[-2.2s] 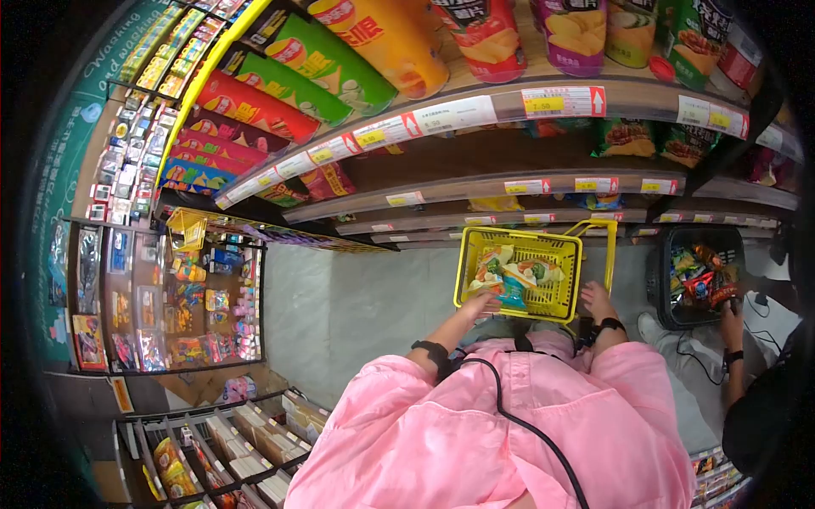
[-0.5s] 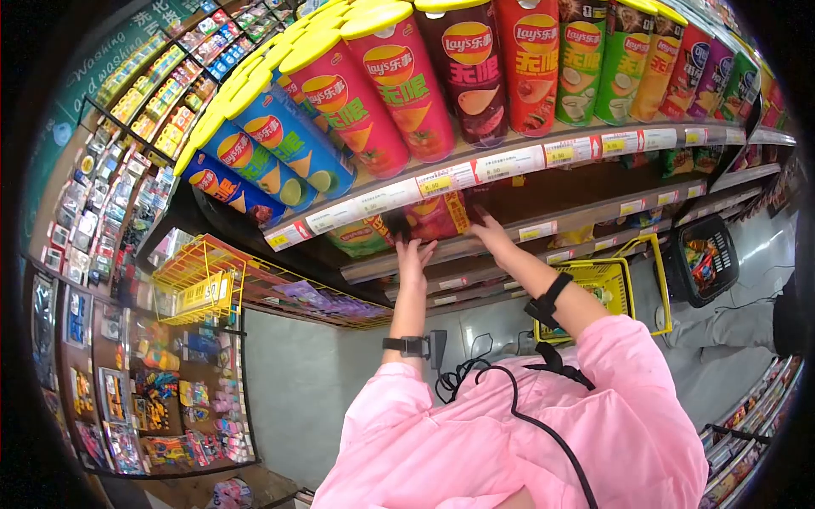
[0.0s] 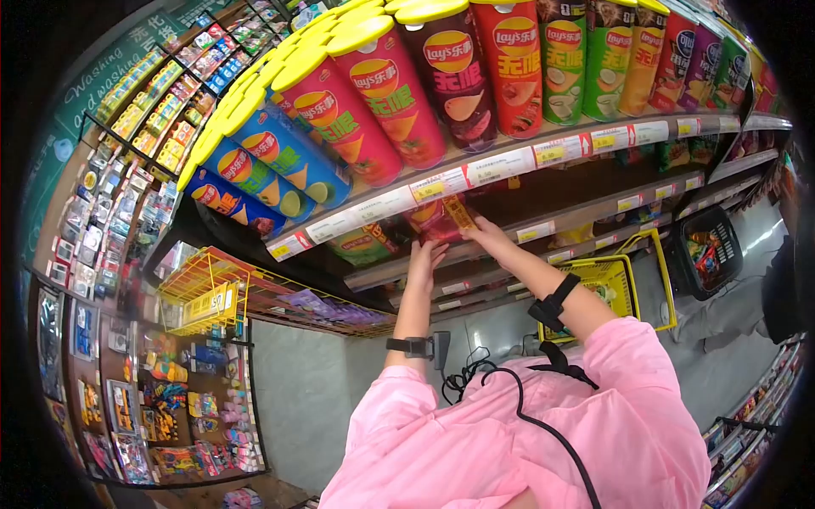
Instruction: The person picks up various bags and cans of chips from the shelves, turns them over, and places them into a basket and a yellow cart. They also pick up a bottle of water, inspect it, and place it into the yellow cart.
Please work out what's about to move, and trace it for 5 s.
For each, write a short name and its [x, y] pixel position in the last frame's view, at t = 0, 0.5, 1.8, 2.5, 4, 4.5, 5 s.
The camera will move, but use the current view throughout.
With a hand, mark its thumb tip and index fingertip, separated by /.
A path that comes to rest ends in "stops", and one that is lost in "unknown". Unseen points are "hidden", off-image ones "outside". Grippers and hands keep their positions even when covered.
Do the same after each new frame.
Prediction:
pink Lay's chip bag: [441, 220] [538, 222] [621, 309] [630, 300] [624, 298] stops
light green Lay's chip bag: [364, 244] [364, 244] [364, 244] [364, 244] [372, 251] [408, 231] [566, 207]
left hand: [432, 240]/[429, 233] [547, 263]/[543, 251] [612, 299]/[612, 295] [604, 305]/[602, 302] [354, 257]/[336, 254] [391, 228]/[374, 220] [583, 254]/[562, 224]
right hand: [464, 232]/[463, 217] [581, 247]/[580, 222] [637, 303]/[633, 305] [627, 294]/[625, 288] [399, 271]/[384, 254] [433, 250]/[424, 229] [612, 250]/[598, 225]

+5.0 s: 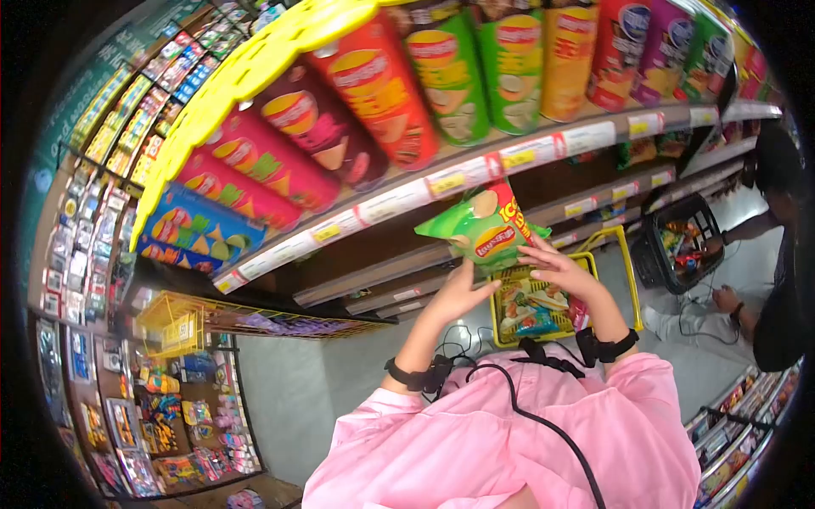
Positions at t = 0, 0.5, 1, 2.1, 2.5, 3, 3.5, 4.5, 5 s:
light green Lay's chip bag: [485, 229] [585, 251] [590, 283] [558, 301] stops
shiny green Copico chip bag: [637, 151] [637, 151] [637, 151] [637, 151] [637, 151] [637, 151] [637, 151] [649, 158] [607, 261]
left hand: [498, 283]/[481, 247] [591, 289]/[582, 279] [569, 305]/[561, 294] [509, 333]/[503, 323] [492, 321]/[490, 310] [492, 312]/[494, 306] [509, 307]/[512, 300] [485, 327]/[480, 317] [533, 313]/[528, 298]
right hand: [535, 276]/[521, 249] [617, 265]/[606, 267] [604, 267]/[602, 283] [600, 299]/[595, 304] [594, 303]/[588, 307] [603, 326]/[596, 329] [634, 250]/[631, 257] [635, 176]/[640, 184] [620, 302]/[625, 300]

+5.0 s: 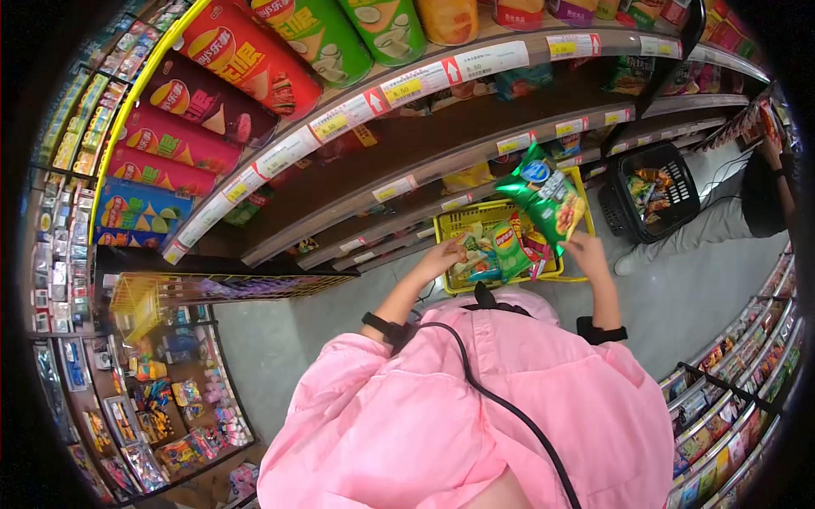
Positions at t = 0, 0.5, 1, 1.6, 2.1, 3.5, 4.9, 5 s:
shiny green Copico chip bag: [546, 200] [484, 262] [486, 278] [474, 264] [466, 224] stops
shiny green Copico chip bag: [630, 76] [630, 76] [630, 76] [630, 76] [630, 76] [628, 80] [480, 163] [463, 188]
left hand: [462, 256]/[460, 240] [461, 271]/[460, 268] [460, 283]/[447, 294] [431, 274]/[430, 271] [419, 282]/[419, 277] [461, 254]/[465, 254] [498, 246]/[459, 206] [499, 254]/[456, 208]
right hand: [564, 244]/[570, 243] [522, 272]/[528, 270] [515, 275]/[523, 273] [497, 256]/[499, 250] [508, 259]/[512, 257] [621, 90]/[633, 85] [509, 194]/[505, 136] [488, 216]/[489, 154]

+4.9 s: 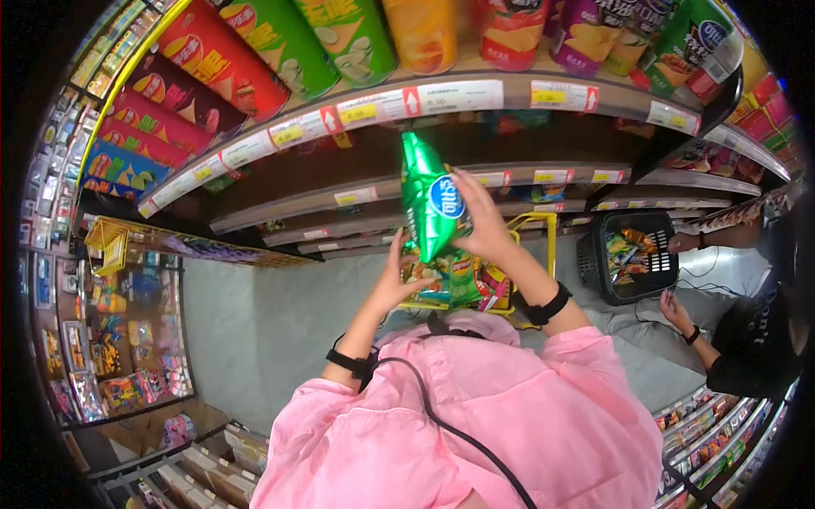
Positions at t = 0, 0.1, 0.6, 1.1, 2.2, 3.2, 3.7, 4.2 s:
shiny green Copico chip bag: [429, 199] [409, 218] [403, 247] [427, 275] [392, 296] stops
yellow Lay's chip can: [422, 32] [422, 32] [422, 32] [422, 32] [422, 32] [422, 32] outside [437, 245]
left hand: [431, 282]/[404, 233] [430, 290]/[400, 235] [396, 291]/[379, 243] [389, 282]/[380, 244] [381, 276]/[377, 264] [375, 270]/[380, 267] [383, 277]/[387, 266] [398, 286]/[381, 231]
right hand: [450, 236]/[456, 179] [421, 254]/[435, 194] [440, 252]/[441, 200] [451, 291]/[462, 264] [477, 293]/[477, 292] [418, 59]/[455, 12] [383, 50]/outside [419, 283]/[432, 249]

